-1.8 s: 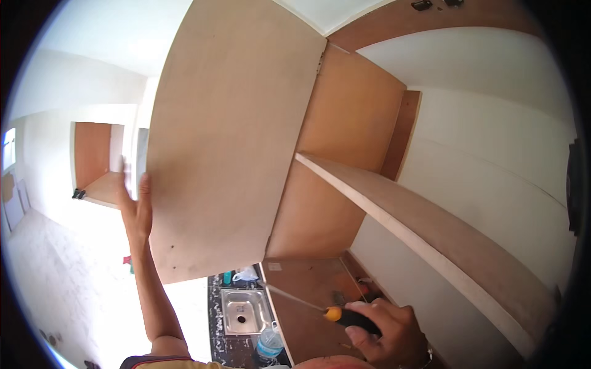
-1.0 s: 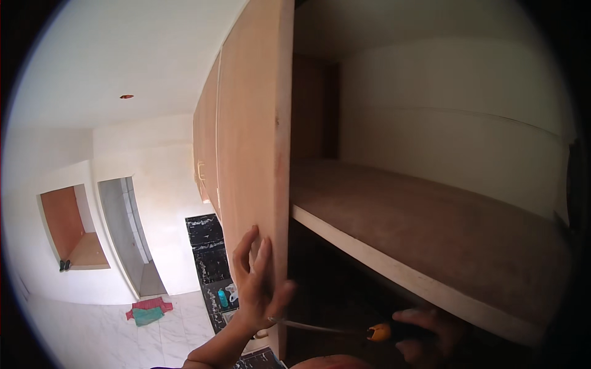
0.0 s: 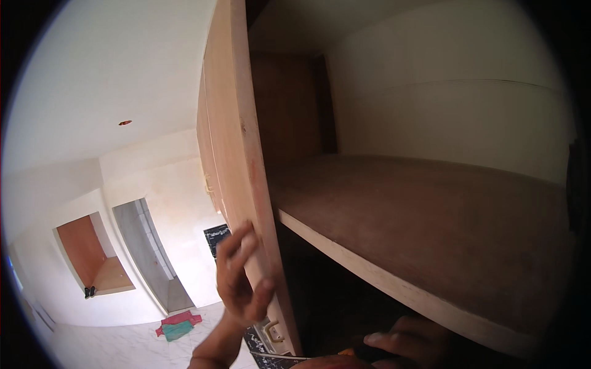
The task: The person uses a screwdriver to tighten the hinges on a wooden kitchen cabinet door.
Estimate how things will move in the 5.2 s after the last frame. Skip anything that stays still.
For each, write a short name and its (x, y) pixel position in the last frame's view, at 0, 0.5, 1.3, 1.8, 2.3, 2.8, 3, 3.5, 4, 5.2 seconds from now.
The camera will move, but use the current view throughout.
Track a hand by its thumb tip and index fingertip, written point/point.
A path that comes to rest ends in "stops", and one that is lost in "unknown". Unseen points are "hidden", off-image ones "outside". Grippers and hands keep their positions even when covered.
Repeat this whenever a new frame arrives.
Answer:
wooden cabinet door: (235, 171) (251, 184) (216, 114) (230, 132) (250, 165) (279, 160) (280, 159) (261, 175) (261, 167) (240, 186)
black and yellow screwdriver: (349, 354) hidden hidden (356, 348) (333, 363) hidden hidden hidden hidden hidden
left hand: (272, 281)/(250, 233) (281, 206)/(252, 123) (292, 226)/(243, 169) (280, 215)/(261, 170) (268, 202)/(238, 151) (312, 309)/(278, 261) (305, 310)/(281, 264) (283, 318)/(255, 275) (298, 313)/(275, 269) outside
right hand: (374, 364)/(366, 345) (360, 362)/(351, 346) (379, 355)/(369, 339) (366, 364)/(357, 349) outside/(346, 357) outside/(359, 362) outside outside outside outside/(363, 359)

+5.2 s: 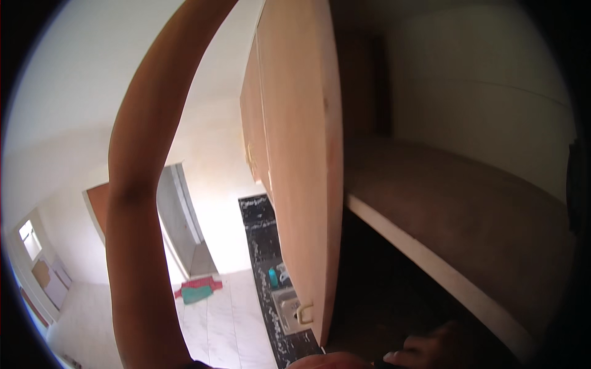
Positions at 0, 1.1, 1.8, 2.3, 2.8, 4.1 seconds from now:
wooden cabinet door: (300, 161) (294, 148) (218, 148) (202, 148) (211, 124) (211, 124)
black and yellow screwdriver: hidden hidden hidden (370, 351) (350, 329) outside
left hand: outside outside outside (140, 107)/(129, 96) (240, 34)/(248, 22) outside
right hand: (393, 367)/(388, 355) (385, 360)/(377, 346) (375, 354)/(366, 339) (374, 347)/(363, 331) (379, 333)/(371, 310) outside

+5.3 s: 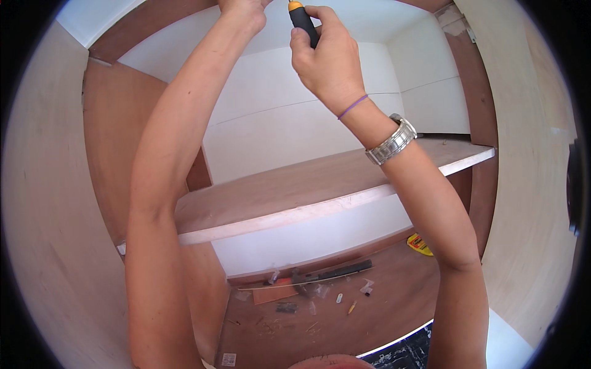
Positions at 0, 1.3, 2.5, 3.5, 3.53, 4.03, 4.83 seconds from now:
black and yellow screwdriver: (295, 7) (292, 9) (290, 12) (293, 7) (294, 11) (272, 15) (269, 6)
right hand: (299, 33)/(309, 15) (293, 28)/(298, 23) (286, 14)/(292, 21) (299, 38)/(312, 35) (299, 43)/(313, 39) (280, 48)/(295, 41) (267, 36)/(289, 28)

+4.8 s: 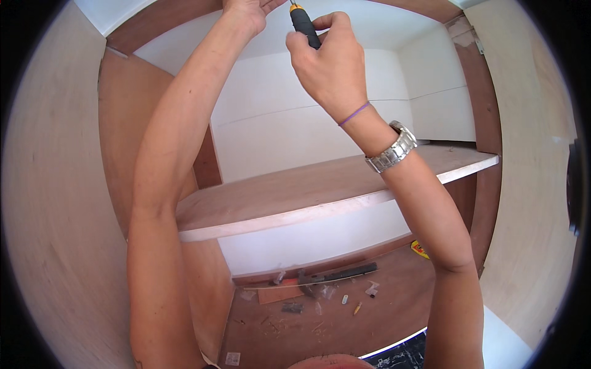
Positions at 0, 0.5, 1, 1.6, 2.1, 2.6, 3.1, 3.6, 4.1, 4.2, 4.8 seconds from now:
black and yellow screwdriver: (296, 9) (301, 8) (298, 8) (300, 9) (295, 10) (294, 10) (294, 11) (294, 13) (291, 18) (273, 52) (345, 305)
right hand: (293, 38)/(313, 33) (304, 39)/(317, 25) (301, 35)/(311, 16) (304, 40)/(311, 17) (299, 40)/(311, 21) (297, 30)/(309, 29) (294, 35)/(308, 33) (288, 32)/(304, 34) (287, 36)/(291, 50) (269, 76)/(275, 83) (361, 303)/(351, 290)

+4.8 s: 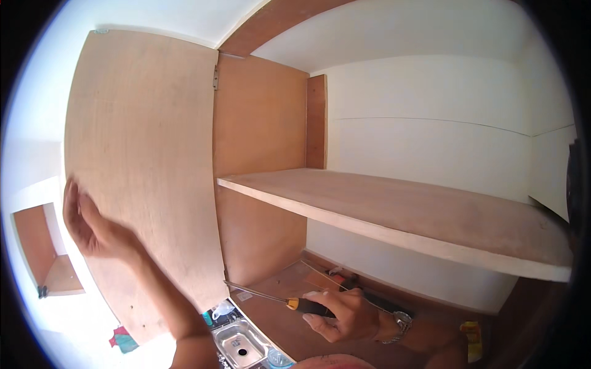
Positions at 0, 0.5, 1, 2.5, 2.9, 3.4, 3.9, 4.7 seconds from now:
wooden cabinet door: (148, 180) (152, 188) (256, 178) (318, 193) (322, 200) (272, 211) (288, 306) (287, 294)
black and yellow screwdriver: (295, 304) (329, 339) (353, 357) (412, 316) (414, 312) (396, 307) (386, 285) (400, 279)
left hand: (83, 187)/(74, 178) (136, 314)/(115, 283) (315, 305)/(298, 269) outside (342, 14)/outside (298, 334)/(279, 299) (279, 354)/(284, 345) (301, 366)/(307, 356)
right hand: (311, 316)/(310, 298) (347, 340)/(341, 324) (371, 362)/(366, 343) (400, 325)/(412, 302) (405, 323)/(417, 297) (395, 316)/(399, 296) (391, 294)/(390, 274) (405, 289)/(407, 266)

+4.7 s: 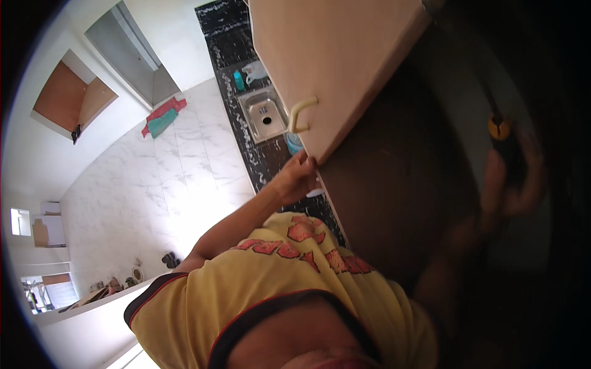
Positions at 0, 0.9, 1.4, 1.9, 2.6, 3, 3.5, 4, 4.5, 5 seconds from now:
wooden cabinet door: (328, 55) outside outside hidden outside hidden hidden hidden hidden hidden
black and yellow screwdriver: (499, 129) (458, 116) (455, 120) (446, 121) (468, 146) (504, 159) hidden hidden hidden hidden
left hand: (309, 159)/(322, 147) (292, 126)/(295, 120) (307, 118)/(299, 102) (185, 146)/(171, 136) (142, 77)/(138, 79) (119, 24)/(117, 11) unknown
right hand: (496, 150)/(517, 123) (460, 142)/(481, 118) (458, 149)/(480, 125) (453, 148)/(474, 126) (467, 167)/(489, 138) (489, 181)/(512, 133) unknown

